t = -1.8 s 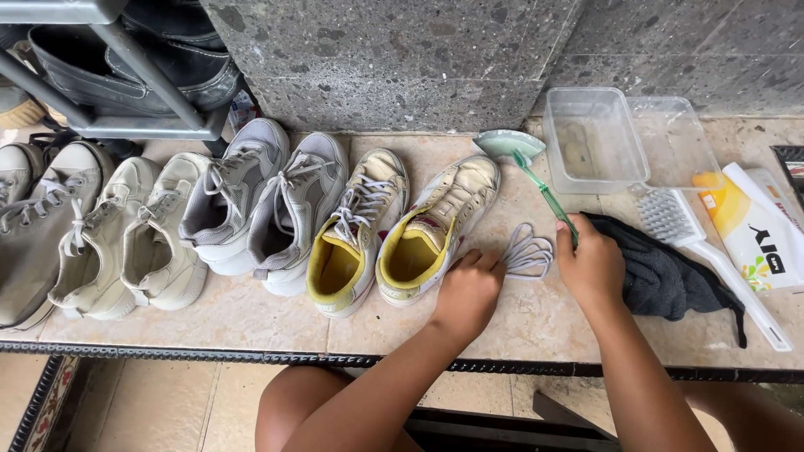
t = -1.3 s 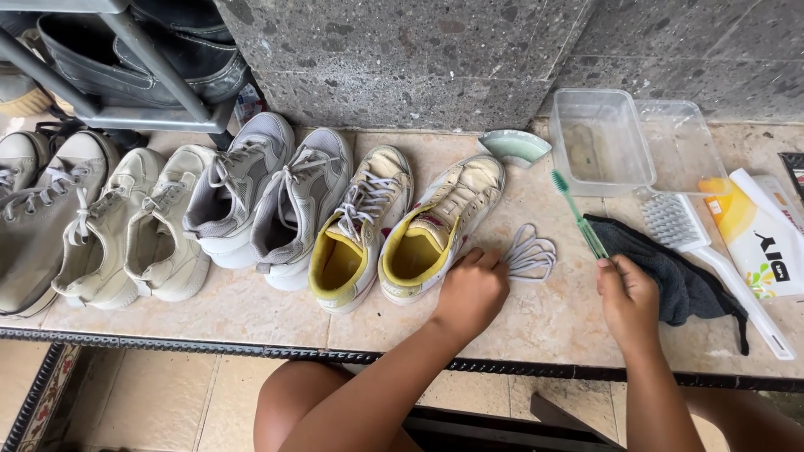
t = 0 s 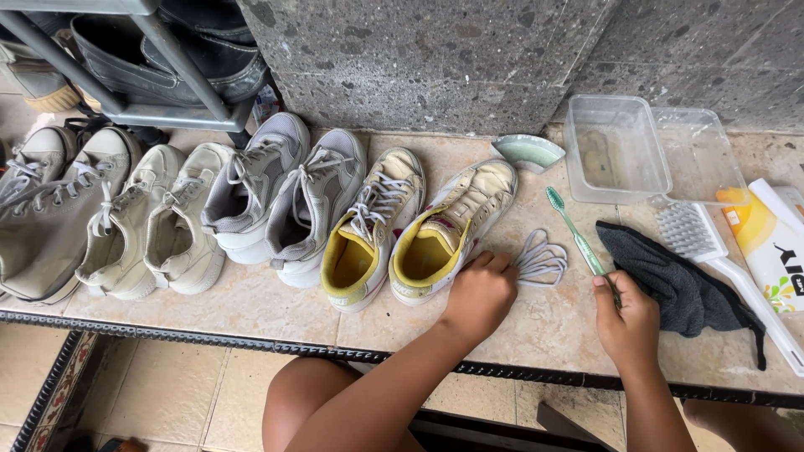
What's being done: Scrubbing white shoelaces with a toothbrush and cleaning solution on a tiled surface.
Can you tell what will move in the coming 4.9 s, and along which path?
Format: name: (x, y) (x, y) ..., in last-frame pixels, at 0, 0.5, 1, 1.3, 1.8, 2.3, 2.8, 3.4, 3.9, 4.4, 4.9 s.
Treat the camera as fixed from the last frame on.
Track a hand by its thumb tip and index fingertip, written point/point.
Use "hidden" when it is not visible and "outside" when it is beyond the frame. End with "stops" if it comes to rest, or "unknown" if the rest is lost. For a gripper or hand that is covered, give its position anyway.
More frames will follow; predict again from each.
green toothbrush: (580, 242) (580, 241) (578, 241) (575, 241) (570, 248) (568, 247) (567, 250) (568, 251) (568, 251) (579, 238) (580, 287)
bundled white shoelace: (538, 260) (538, 259) (538, 259) (538, 260) (539, 261) (539, 261) (539, 261) (539, 260) (540, 259) (539, 258) (529, 242)
right hand: (599, 282)/(595, 296) (598, 281)/(593, 291) (598, 282)/(595, 298) (597, 281)/(597, 302) (593, 281)/(588, 296) (592, 281)/(589, 298) (589, 285)/(589, 292) (589, 286)/(589, 292) (589, 286)/(589, 295) (601, 283)/(589, 275) (602, 309)/(594, 286)

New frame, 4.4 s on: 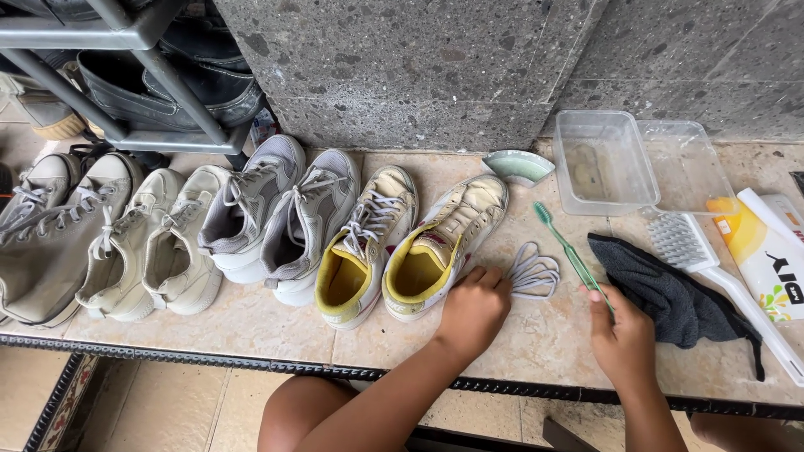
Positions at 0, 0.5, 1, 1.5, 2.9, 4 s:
green toothbrush: (570, 252) (572, 302) (568, 300) (564, 300) (570, 293) (557, 304)
bundled white shoelace: (531, 272) (521, 257) stops
right hand: (593, 297)/(582, 289) (595, 324)/(587, 300) (592, 323)/(579, 302) (591, 323)/(578, 302) (592, 317)/(585, 294) (576, 322)/(567, 303)

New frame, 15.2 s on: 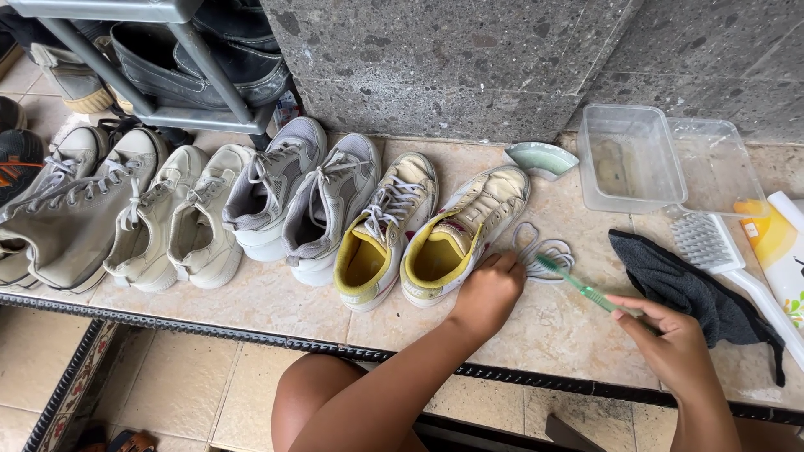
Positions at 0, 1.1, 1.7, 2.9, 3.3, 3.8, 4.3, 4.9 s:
green toothbrush: (590, 293) (589, 295) (585, 293) (599, 292) (596, 289) (594, 288) (613, 308) (619, 309)
left hand: (498, 284)/(513, 275) (494, 287)/(514, 273) (496, 285)/(512, 276) (498, 283)/(510, 279) (495, 285)/(509, 282) (504, 279)/(512, 276) (524, 279)/(523, 276) (545, 286)/(522, 240)
right hand: (618, 318)/(610, 296) (614, 319)/(607, 297) (611, 319)/(604, 296) (626, 316)/(617, 296) (617, 311)/(610, 293) (620, 320)/(607, 299) (654, 331)/(638, 319) (657, 330)/(642, 322)

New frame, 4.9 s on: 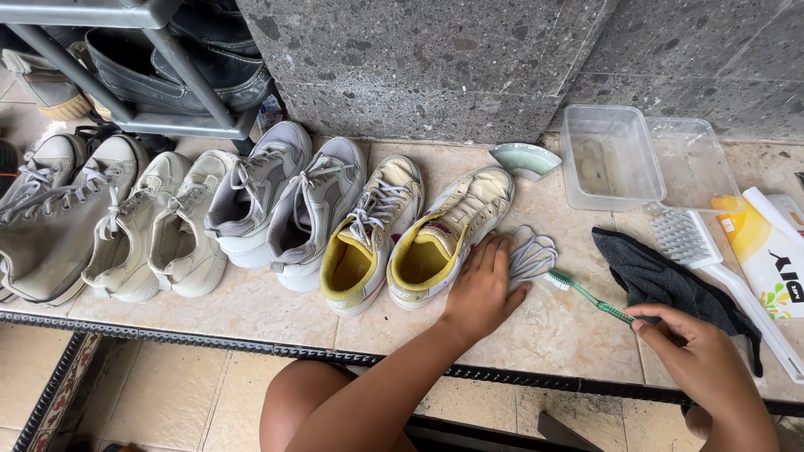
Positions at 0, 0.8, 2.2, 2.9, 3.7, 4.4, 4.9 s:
green toothbrush: (603, 306) (593, 302) (568, 296) (570, 293) (571, 298) (587, 286) (573, 293)
left hand: (530, 285)/(507, 240) (523, 286)/(532, 263) (522, 278)/(513, 275) (517, 270)/(510, 274) stops
right hand: (639, 326)/(625, 318) (626, 322)/(615, 312) (591, 327)/(584, 309) (587, 320)/(578, 298) (594, 324)/(583, 301) (602, 312)/(595, 288) (595, 324)/(589, 297)

